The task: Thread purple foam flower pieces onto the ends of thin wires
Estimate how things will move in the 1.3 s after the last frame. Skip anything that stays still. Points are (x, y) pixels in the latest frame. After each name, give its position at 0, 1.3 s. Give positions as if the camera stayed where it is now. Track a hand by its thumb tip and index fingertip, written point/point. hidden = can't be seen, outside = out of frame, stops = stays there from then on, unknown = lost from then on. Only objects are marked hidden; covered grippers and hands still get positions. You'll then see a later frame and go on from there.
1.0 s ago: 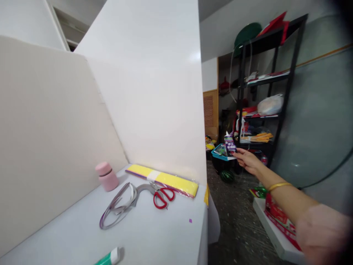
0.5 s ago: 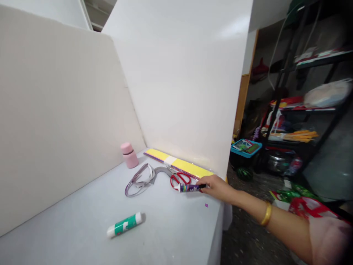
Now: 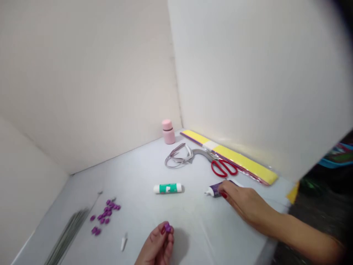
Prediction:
purple glue tube: (222, 189) (205, 182)
purple foam flower piece: (168, 227) (159, 226)
left hand: (168, 231)/(164, 226) (159, 223)/(158, 227)
right hand: (223, 193)/(217, 194) (169, 217)/(170, 231)

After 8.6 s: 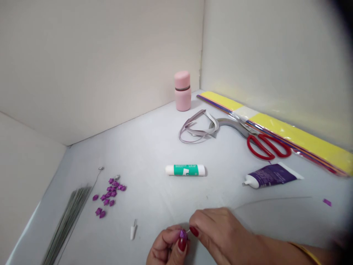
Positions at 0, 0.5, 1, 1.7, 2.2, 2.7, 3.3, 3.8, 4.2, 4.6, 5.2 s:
purple foam flower piece: hidden hidden (185, 234) (161, 242) outside (164, 256) (156, 235) (157, 232) (158, 231) (155, 228) (156, 232)
thin wire: (248, 205) (248, 202) (246, 204) (247, 206) (228, 210) (230, 213) (244, 210) (247, 210) (223, 213) stops
right hand: (200, 229)/(201, 244) (200, 228)/(199, 245) (196, 227)/(201, 245) (191, 192)/(190, 197) (167, 206)/(165, 207) (167, 204)/(164, 204) (178, 199)/(172, 202) (178, 203)/(173, 209) (163, 231)/(162, 234) (156, 232)/(157, 235) (160, 231)/(158, 238)

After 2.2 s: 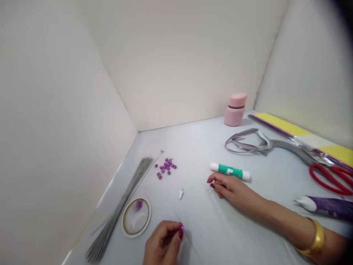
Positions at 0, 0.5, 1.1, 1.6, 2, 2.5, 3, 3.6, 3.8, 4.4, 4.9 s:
purple foam flower piece: (181, 227) (204, 215) (199, 201) (201, 199) (202, 198) (200, 195) (202, 196) (203, 199) (204, 201) (206, 200) (206, 199)
thin wire: (270, 202) (271, 205) (287, 207) (291, 211) (264, 206) stops
left hand: (181, 231)/(183, 231) (199, 216)/(206, 217) (194, 201)/(199, 201) (195, 197)/(200, 201) (196, 196)/(202, 203) (197, 201)/(200, 199) (197, 200)/(203, 197) (199, 205)/(205, 203) (199, 206)/(204, 208) (207, 204)/(206, 203) (206, 198)/(207, 205)
right hand: (212, 184)/(208, 186) (212, 183)/(208, 183) (222, 183)/(216, 184) (221, 186)/(215, 190) (205, 200)/(204, 202) (202, 195)/(201, 199) (205, 196)/(202, 201) (208, 197)/(205, 204) (211, 198)/(206, 205) (211, 198)/(204, 202) (212, 197)/(204, 201)

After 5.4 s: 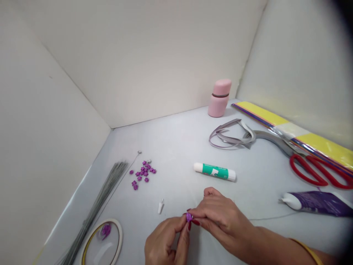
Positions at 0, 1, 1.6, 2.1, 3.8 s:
purple foam flower piece: (189, 217) (189, 226) (184, 226) hidden hidden
thin wire: (254, 219) (254, 219) (254, 219) (254, 219) outside
left hand: (184, 226)/(190, 220) (182, 234)/(188, 228) (177, 238)/(183, 229) (201, 228)/(210, 220) unknown
right hand: (197, 217)/(188, 222) (195, 226)/(190, 233) (236, 202)/(232, 208) (248, 191)/(238, 188) (271, 236)/(253, 235)

